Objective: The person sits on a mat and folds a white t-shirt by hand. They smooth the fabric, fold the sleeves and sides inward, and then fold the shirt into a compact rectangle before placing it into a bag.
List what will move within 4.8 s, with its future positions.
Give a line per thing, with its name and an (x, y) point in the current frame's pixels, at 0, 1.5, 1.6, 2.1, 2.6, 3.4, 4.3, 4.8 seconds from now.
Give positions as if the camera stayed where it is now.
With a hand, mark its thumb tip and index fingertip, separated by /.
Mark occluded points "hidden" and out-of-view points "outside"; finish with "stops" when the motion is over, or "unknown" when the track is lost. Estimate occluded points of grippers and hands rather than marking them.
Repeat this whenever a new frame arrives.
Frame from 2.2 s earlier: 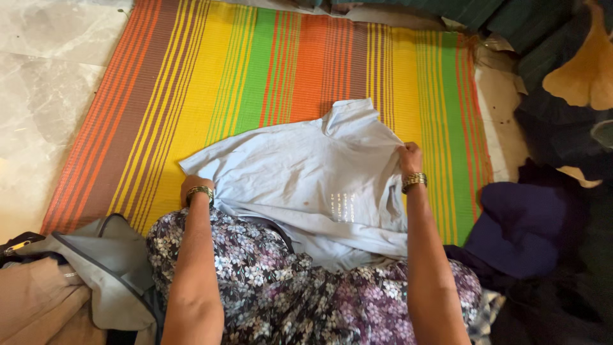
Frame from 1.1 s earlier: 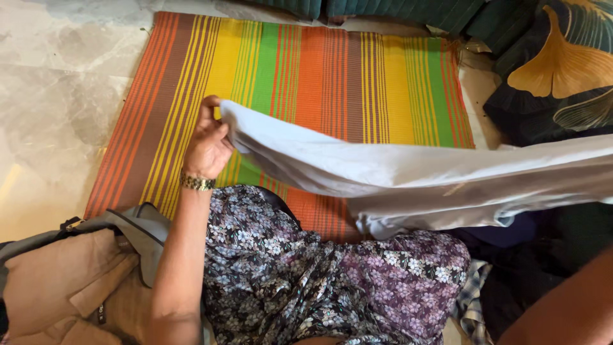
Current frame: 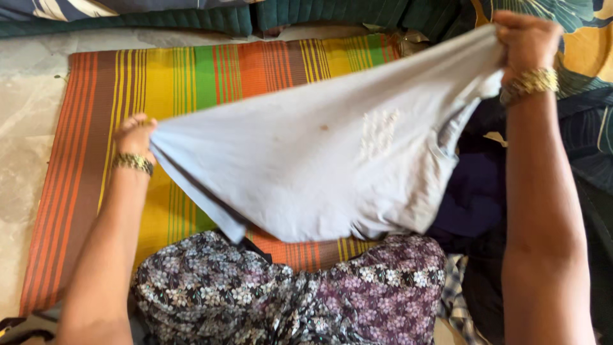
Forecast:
white t-shirt: (321, 158) (295, 146) (296, 147) (293, 154) (294, 155) (286, 155) (286, 164) (287, 164)
left hand: (156, 123)/(148, 115) (199, 206)/(191, 202) (197, 204)/(190, 201) (186, 221)/(179, 212) (189, 222)/(179, 215) (199, 214)/(186, 209) (180, 229)/(174, 229) (211, 213)/(205, 195)
right hand: (509, 24)/(508, 7) (397, 175)/(403, 168) (399, 177)/(405, 171) (406, 185)/(407, 181) (404, 183)/(409, 181) (396, 186)/(403, 183) (398, 189)/(404, 186) (402, 184)/(405, 181)

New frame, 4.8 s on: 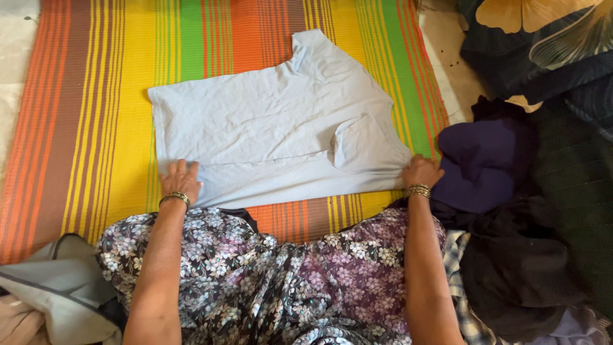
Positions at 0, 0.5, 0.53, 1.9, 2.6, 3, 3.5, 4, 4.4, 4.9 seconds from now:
left hand: (203, 184)/(196, 165) (250, 186)/(246, 163) (249, 185)/(244, 162) (269, 187)/(270, 167) (180, 203)/(175, 187) (77, 251)/(146, 210) (150, 305)/(175, 288) (170, 298)/(184, 289) (173, 317)/(177, 311) (171, 171)/(171, 164)
right hand: (409, 165)/(412, 161) (355, 161)/(363, 140) (359, 159)/(368, 139) (339, 159)/(342, 138) (288, 211)/(287, 187) (255, 231)/(241, 233) (260, 261)/(259, 251) (262, 245)/(274, 250) (287, 219)/(291, 216) (317, 199)/(318, 193)

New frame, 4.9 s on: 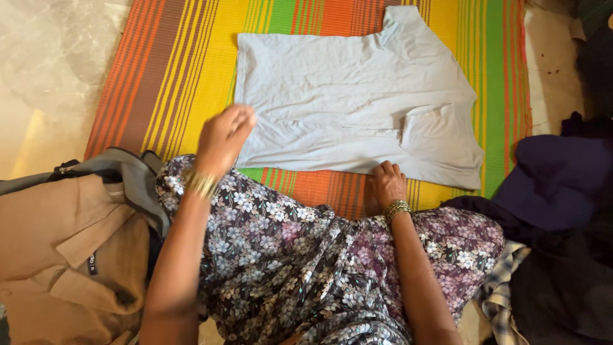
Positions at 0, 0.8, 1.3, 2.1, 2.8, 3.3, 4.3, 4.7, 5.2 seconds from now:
left hand: (257, 117)/(256, 110) (235, 123)/(233, 122) (235, 126)/(233, 122) (233, 135)/(231, 134) (230, 138)/(225, 135) (229, 135)/(224, 132) (316, 149)/(303, 127) (284, 137)/(261, 123) (263, 128)/(243, 114)
right hand: (373, 179)/(375, 174) (375, 174)/(373, 176) (371, 174)/(370, 175) (347, 193)/(360, 163) (350, 197)/(363, 167) (378, 190)/(407, 170) (349, 192)/(360, 163) stops

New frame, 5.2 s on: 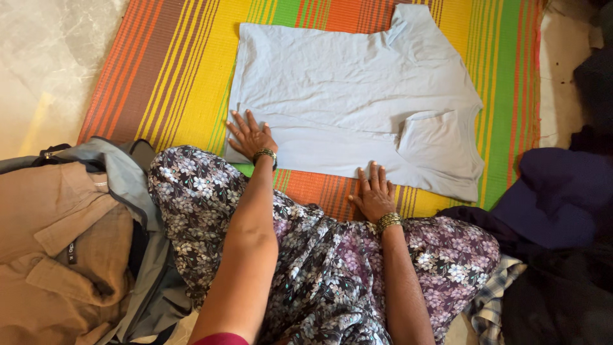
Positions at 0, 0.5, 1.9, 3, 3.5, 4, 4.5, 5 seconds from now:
left hand: (266, 124)/(247, 109) (350, 163)/(349, 139) (311, 137)/(301, 118) (272, 117)/(257, 102) (267, 115)/(251, 101) (281, 123)/(258, 111) (280, 123)/(260, 109) (290, 122)/(269, 106)
right hand: (347, 196)/(360, 167) (347, 197)/(361, 167) (348, 197)/(361, 169) (348, 197)/(361, 167) (348, 198)/(362, 168) (351, 193)/(368, 166) (429, 184)/(465, 184) (455, 184)/(485, 180)

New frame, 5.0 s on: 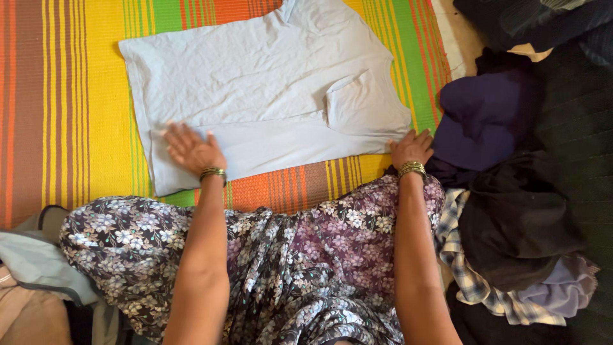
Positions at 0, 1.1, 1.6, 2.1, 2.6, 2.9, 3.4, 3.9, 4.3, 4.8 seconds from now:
left hand: (209, 130)/(179, 119) (297, 156)/(299, 135) (296, 155)/(298, 136) unknown
right hand: (390, 141)/(415, 130) (372, 126)/(362, 146) (362, 130)/(350, 144) (357, 129)/(344, 140) (353, 129)/(338, 135) (347, 141)/(335, 147) (332, 151)/(315, 158) (328, 154)/(312, 160) (355, 130)/(352, 126) (411, 113)/(396, 139)

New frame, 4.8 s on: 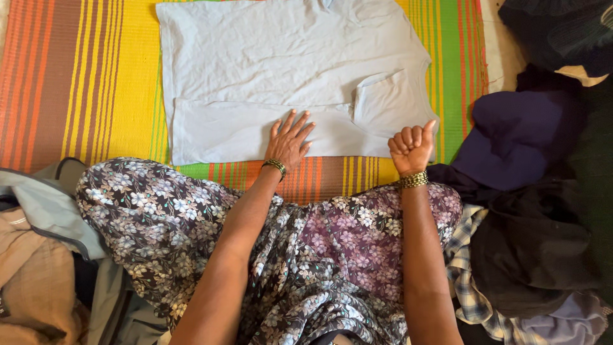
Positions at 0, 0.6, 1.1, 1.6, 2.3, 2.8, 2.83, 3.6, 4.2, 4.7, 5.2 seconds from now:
left hand: (311, 142)/(314, 124) (319, 141)/(319, 126) (350, 161)/(347, 156) (344, 157)/(343, 156) (333, 150)/(336, 150) (325, 146)/(328, 145) (324, 144)/(327, 144) (318, 140)/(321, 140) (318, 141)/(322, 140) (316, 140)/(319, 140) (309, 132)/(301, 118)
right hand: (438, 122)/(418, 145) (428, 129)/(413, 155) (389, 131)/(375, 160) (384, 129)/(373, 160) (335, 154)/(331, 147) (348, 143)/(346, 140) (350, 141)/(348, 139) (361, 137)/(357, 129) (339, 154)/(339, 155) (430, 131)/(435, 131) (438, 123)/(445, 124)

